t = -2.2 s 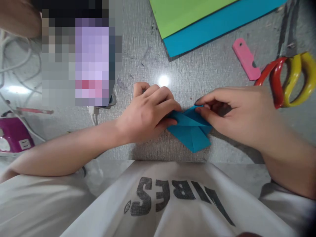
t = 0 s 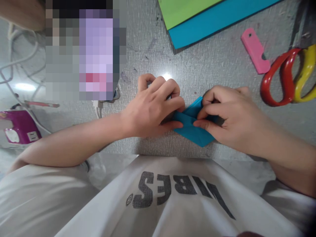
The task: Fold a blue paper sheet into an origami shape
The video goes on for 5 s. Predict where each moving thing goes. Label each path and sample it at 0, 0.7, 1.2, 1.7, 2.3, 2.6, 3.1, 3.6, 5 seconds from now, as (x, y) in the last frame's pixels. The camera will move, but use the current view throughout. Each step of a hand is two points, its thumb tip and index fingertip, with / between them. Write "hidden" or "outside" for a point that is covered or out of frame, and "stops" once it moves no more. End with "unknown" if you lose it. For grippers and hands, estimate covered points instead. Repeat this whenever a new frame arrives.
folded blue origami paper: (194, 124) (192, 123) (194, 124) (198, 125) (199, 124) (200, 123) (199, 121) (200, 162) (183, 115)
left hand: (178, 119)/(176, 110) (178, 115)/(178, 108) (174, 123)/(171, 118) (178, 128)/(173, 132) (180, 147)/(186, 130) (178, 142)/(187, 130) (177, 142)/(187, 130) (186, 157)/(180, 155) (171, 101)/(161, 91)
right hand: (196, 118)/(201, 124) (194, 115)/(202, 122) (200, 118)/(208, 120) (210, 116)/(212, 123) (207, 115)/(189, 110) (224, 100)/(207, 93) (209, 114)/(212, 102) (262, 83)/(230, 86) (194, 116)/(192, 100)

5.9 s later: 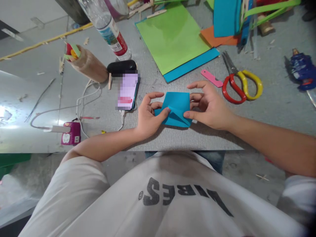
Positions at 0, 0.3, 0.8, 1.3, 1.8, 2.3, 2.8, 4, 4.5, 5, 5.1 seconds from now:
folded blue origami paper: (176, 110) (178, 106) (176, 105) (178, 107) (178, 109) (177, 109) (178, 108) (180, 108) (180, 113) (183, 109) (183, 109)
left hand: (173, 107)/(162, 96) (173, 113)/(165, 98) (170, 107)/(161, 101) (173, 111)/(162, 102) (176, 108)/(169, 109) (176, 110)/(169, 112) (169, 113)/(172, 116) unknown
right hand: (180, 121)/(186, 90) (180, 112)/(192, 88) (181, 112)/(188, 98) (180, 111)/(183, 106) (178, 111)/(181, 109) (180, 107)/(181, 106) (183, 106)/(186, 108) (182, 109)/(186, 101) (175, 118)/(185, 121) (183, 109)/(200, 114) (185, 108)/(200, 114)

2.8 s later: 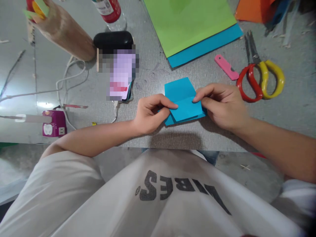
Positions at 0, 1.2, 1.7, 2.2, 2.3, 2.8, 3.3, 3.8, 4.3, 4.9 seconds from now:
folded blue origami paper: (183, 103) (185, 102) (184, 108) (188, 105) (189, 104) (184, 93) (186, 94) (189, 100) (187, 107) (187, 114)
right hand: (189, 101)/(192, 103) (187, 104)/(193, 95) (178, 114)/(189, 118) (189, 105)/(208, 112) (191, 104)/(207, 111) (192, 105)/(189, 105) (191, 112)/(196, 97) (186, 104)/(196, 104) (186, 107)/(194, 105) (197, 105)/(199, 116)

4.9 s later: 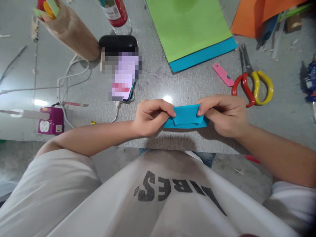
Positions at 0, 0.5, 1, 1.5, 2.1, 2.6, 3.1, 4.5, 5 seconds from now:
folded blue origami paper: (187, 116) (186, 115) (184, 112) (183, 115) (190, 106) (186, 111) (184, 109) (179, 111) (185, 101)
left hand: (172, 112)/(172, 118) (182, 117)/(180, 108) (182, 115)/(184, 112) (176, 115)/(181, 117) (170, 108)/(181, 107) (180, 127)/(184, 116) (179, 123)/(189, 115) (180, 122)/(182, 113) (178, 114)/(173, 92)
right hand: (196, 108)/(197, 118) (188, 121)/(197, 123) (185, 113)/(183, 115) (185, 121)/(183, 120) (184, 114)/(188, 102) (189, 111)/(189, 109) (189, 117)/(193, 105) (187, 109)/(188, 103) (201, 98)/(202, 100)

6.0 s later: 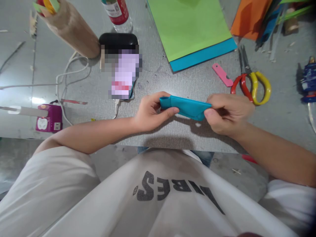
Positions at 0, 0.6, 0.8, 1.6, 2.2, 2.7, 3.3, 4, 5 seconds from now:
folded blue origami paper: (187, 107) (184, 100) (183, 97) (188, 101) (191, 97) (191, 97) (190, 99) (191, 102) (191, 102)
left hand: (181, 113)/(172, 106) (177, 111)/(173, 89) (172, 111)/(164, 88) (171, 105)/(169, 103) (172, 104)/(167, 100) (173, 106)/(166, 99) (172, 102)/(168, 101) (174, 109)/(172, 104) (170, 107)/(176, 107)
right hand: (202, 111)/(210, 118) (187, 117)/(190, 106) (187, 115)/(185, 107) (190, 115)/(183, 109) (193, 110)/(186, 104) (193, 110)/(186, 105) (193, 112)/(185, 105) (188, 115)/(181, 106) (193, 115)/(181, 108)

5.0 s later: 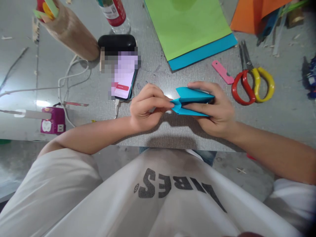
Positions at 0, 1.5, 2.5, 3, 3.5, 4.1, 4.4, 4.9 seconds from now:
folded blue origami paper: (190, 101) (182, 106) (184, 100) (184, 106) (180, 108) (204, 98) (233, 92) (241, 93)
scissors with red and yellow handles: (251, 76) (251, 76) (251, 76) (251, 76) (251, 76) (256, 79) (292, 70) (260, 83)
left hand: (169, 107)/(175, 106) (170, 104)/(166, 103) (179, 103)/(172, 98) (182, 110)/(179, 104) (178, 108)/(176, 100) (194, 100)/(196, 91) (225, 93)/(221, 82) (233, 82)/(232, 69)
right hand: (192, 114)/(180, 107) (188, 107)/(189, 109) (187, 97)/(193, 97) (187, 100)/(193, 88) (242, 80)/(253, 68) (237, 88)/(253, 55) (258, 79)/(281, 47) (243, 88)/(251, 74)

